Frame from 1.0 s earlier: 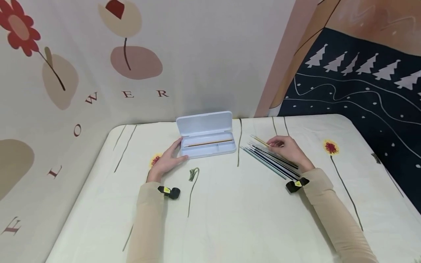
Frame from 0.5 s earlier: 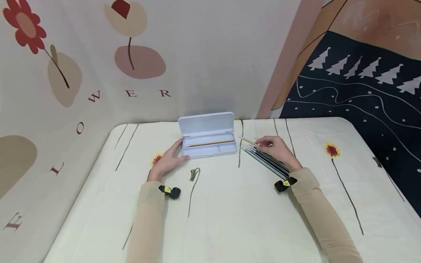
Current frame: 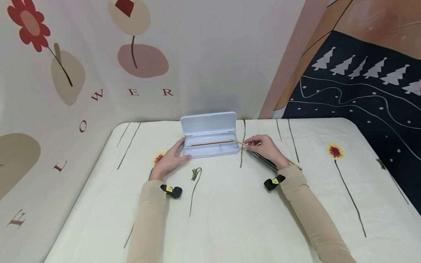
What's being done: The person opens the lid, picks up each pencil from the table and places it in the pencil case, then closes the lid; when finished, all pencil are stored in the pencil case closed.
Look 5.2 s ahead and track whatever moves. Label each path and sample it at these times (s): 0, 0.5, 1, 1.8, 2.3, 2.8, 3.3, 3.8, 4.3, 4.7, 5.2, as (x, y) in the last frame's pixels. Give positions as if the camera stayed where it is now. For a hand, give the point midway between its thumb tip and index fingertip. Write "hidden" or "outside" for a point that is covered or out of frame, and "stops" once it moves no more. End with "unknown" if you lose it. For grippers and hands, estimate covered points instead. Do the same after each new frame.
yellow pencil: (251, 146) (239, 142) (225, 141) (210, 140) stops
right hand: (240, 145) (230, 142) (216, 141) (200, 140) (200, 141) (208, 141) (214, 142) (225, 145) (237, 148) (250, 149) (265, 151)

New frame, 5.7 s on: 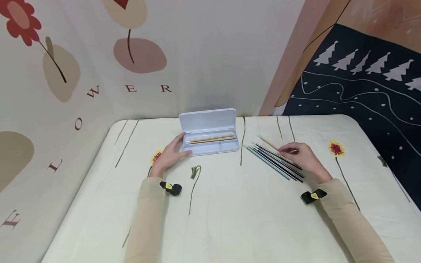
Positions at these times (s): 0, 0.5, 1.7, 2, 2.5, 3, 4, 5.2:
yellow pencil: (280, 151) (280, 151) (277, 146) (270, 144) (253, 140) (241, 138) (218, 135) (212, 137)
right hand: (275, 152) (281, 153) (279, 149) (272, 147) (257, 143) (246, 142) (223, 135) (214, 134)

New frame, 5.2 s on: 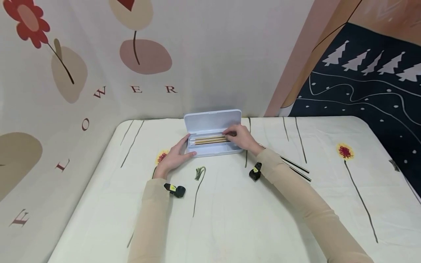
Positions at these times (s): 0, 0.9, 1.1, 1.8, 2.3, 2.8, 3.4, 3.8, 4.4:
black pencil: (288, 161) (288, 161) (288, 161) (288, 161) (288, 161) (288, 161) (284, 159) (283, 158) (281, 153)
right hand: (219, 135) (228, 143) (233, 144) (251, 143) (263, 145) (278, 150) (283, 159) (283, 160) (283, 155)

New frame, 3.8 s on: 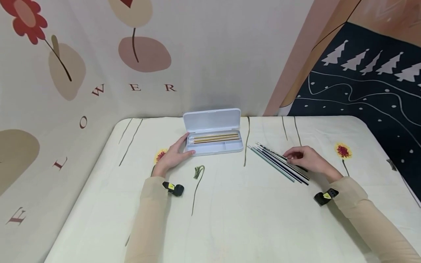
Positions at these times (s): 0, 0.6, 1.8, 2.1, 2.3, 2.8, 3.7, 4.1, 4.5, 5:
black pencil: (283, 156) (281, 151) (261, 140) (256, 138) (250, 137) (236, 135) (216, 139) stops
right hand: (282, 159) (282, 154) (264, 143) (256, 139) (251, 137) (238, 136) (216, 139) (214, 140) (218, 138) (226, 139)

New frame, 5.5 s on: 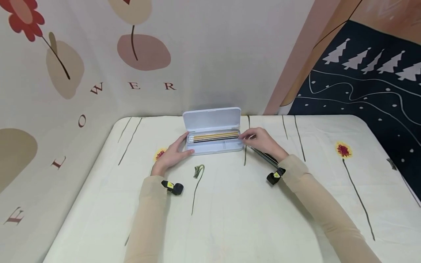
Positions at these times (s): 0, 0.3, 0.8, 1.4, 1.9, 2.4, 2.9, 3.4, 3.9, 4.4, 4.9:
black pencil: (281, 161) (281, 161) (281, 161) (281, 161) (281, 161) (281, 161) (285, 161) (284, 156) (279, 153) (269, 148) (255, 145)
right hand: (236, 140) (242, 141) (251, 144) (262, 148) (273, 153) (276, 159) (275, 158) (276, 154) (272, 151) (260, 146) (245, 143)

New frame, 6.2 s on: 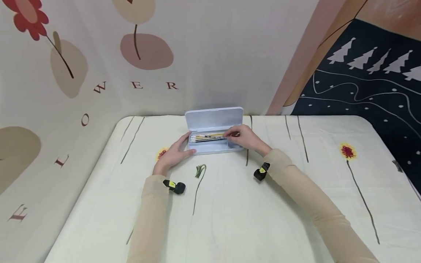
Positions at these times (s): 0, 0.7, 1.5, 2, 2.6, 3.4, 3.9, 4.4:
right hand: (220, 138) (210, 139) (227, 140) (243, 141) (258, 144) (272, 152) (277, 162) (275, 162)

